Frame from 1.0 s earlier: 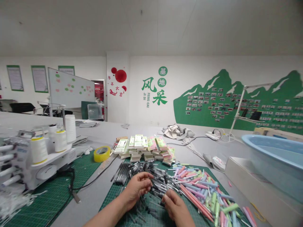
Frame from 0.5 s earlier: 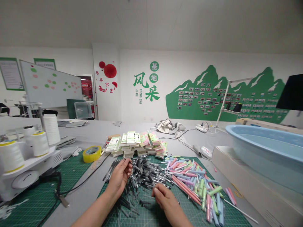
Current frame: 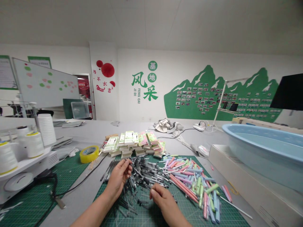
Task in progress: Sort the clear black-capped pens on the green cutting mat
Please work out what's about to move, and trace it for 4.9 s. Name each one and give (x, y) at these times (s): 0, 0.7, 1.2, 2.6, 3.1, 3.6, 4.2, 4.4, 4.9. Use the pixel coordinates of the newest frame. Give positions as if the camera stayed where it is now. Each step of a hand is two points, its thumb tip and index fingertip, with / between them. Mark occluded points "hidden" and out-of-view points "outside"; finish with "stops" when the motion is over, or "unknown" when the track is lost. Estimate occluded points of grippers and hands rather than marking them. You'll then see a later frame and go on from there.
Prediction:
clear black-capped pen: (154, 189) (154, 184) (154, 185) (152, 189) (151, 188) (150, 189) (149, 187) stops
left hand: (130, 161)/(132, 163) (134, 183)/(137, 184) (136, 185)/(136, 186) (142, 173)/(143, 171) (144, 174)/(146, 174) (144, 176)/(146, 175) (145, 177)/(146, 177) (144, 176)/(148, 173) (144, 177)/(146, 177)
right hand: (151, 189)/(152, 199) (154, 187)/(152, 187) (153, 187)/(152, 187) (151, 191)/(149, 191) (151, 190)/(152, 196) (151, 189)/(149, 199) (149, 195)/(154, 196) (150, 192)/(154, 195) (150, 195)/(153, 197)

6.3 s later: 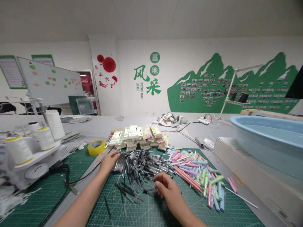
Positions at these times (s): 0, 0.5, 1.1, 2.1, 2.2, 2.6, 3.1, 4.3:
left hand: (120, 154)/(119, 153) (119, 157)/(121, 155) (137, 172)/(141, 172) (142, 173)/(145, 173) (142, 173)/(145, 173) (142, 176)/(144, 176) (149, 189)/(150, 187) (143, 160)/(145, 162)
right hand: (157, 183)/(155, 181) (163, 186)/(158, 182) (165, 182)/(162, 182) (167, 183)/(163, 184) (167, 182)/(163, 183) (167, 179)/(163, 181) (169, 177)/(165, 180) (163, 180)/(158, 176)

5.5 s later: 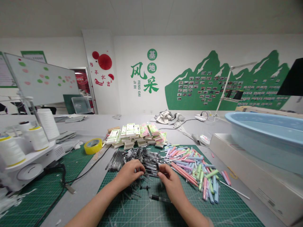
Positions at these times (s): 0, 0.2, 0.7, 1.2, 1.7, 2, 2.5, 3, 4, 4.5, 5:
clear black-capped pen: (158, 168) (159, 168) (159, 170) (159, 170) (157, 172) (155, 173) (152, 175) (152, 176) (151, 175) (150, 174) (149, 170)
left hand: (143, 173)/(145, 173) (141, 175)/(143, 176) (141, 178)/(142, 177) (141, 176)/(142, 176) (146, 167)/(146, 165) (148, 171)/(148, 170) (147, 173)/(147, 171) (147, 173)/(147, 171) (147, 172)/(147, 170) (146, 169)/(146, 168) (150, 171)/(152, 169)
right hand: (160, 173)/(158, 171) (161, 173)/(159, 171) (161, 173)/(159, 171) (161, 174)/(158, 172) (160, 176)/(156, 174) (159, 177)/(154, 175) (155, 179)/(152, 179) (154, 180)/(154, 179) (153, 177)/(153, 185) (153, 176)/(152, 182) (152, 178)/(152, 188)

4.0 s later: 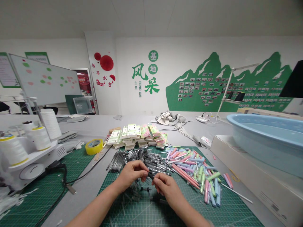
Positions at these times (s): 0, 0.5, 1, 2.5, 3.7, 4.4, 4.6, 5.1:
clear black-capped pen: (152, 177) (151, 175) (150, 171) (118, 163) hidden hidden hidden hidden
clear black-capped pen: (159, 200) (159, 200) (159, 200) (155, 196) (158, 181) (159, 180) stops
left hand: (148, 174)/(148, 172) (147, 170)/(147, 169) (151, 172)/(153, 171) (123, 157)/(124, 156) (140, 176)/(144, 175) (141, 176)/(144, 176) (145, 174)/(144, 176) (145, 174)/(146, 175)
right hand: (154, 179)/(154, 186) (154, 178)/(153, 184) (153, 180)/(153, 190) (154, 202)/(153, 195) (159, 182)/(157, 183) (161, 182)/(157, 181) (161, 184)/(157, 181) (161, 180)/(157, 179)

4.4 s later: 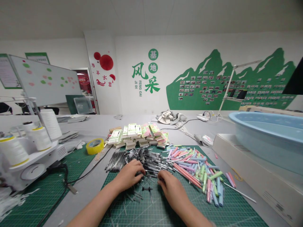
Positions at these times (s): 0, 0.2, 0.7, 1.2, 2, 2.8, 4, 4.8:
clear black-capped pen: (160, 180) (160, 180) (160, 178) (160, 178) (157, 180) (156, 177) (160, 173) (159, 173)
left hand: (142, 176)/(145, 175) (146, 174)/(146, 176) (146, 174)/(147, 175) (152, 174)/(153, 175) (153, 177)/(154, 178) (148, 162)/(148, 164) (142, 174)/(144, 173) (150, 179)/(150, 176)
right hand: (163, 182)/(159, 181) (162, 183)/(158, 181) (162, 180)/(158, 179) (159, 179)/(158, 183) (158, 185)/(154, 181) (156, 180)/(150, 177) (159, 172)/(156, 173) (159, 174)/(156, 174)

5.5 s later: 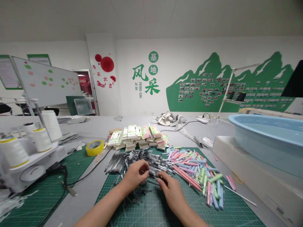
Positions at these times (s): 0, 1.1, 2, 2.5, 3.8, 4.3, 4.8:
clear black-capped pen: (158, 177) (158, 180) (154, 179) (153, 179) (112, 158) (111, 161) (107, 163)
left hand: (147, 172)/(149, 172) (151, 178)/(152, 174) (149, 178)/(149, 171) (150, 178)/(148, 172) (115, 155)/(115, 154) (115, 158)/(114, 158) (129, 167)/(134, 166)
right hand: (159, 179)/(155, 175) (159, 185)/(157, 180) (157, 184)/(157, 186) (156, 185)/(157, 188) (156, 183)/(153, 183) (158, 183)/(154, 184) (159, 182)/(155, 183)

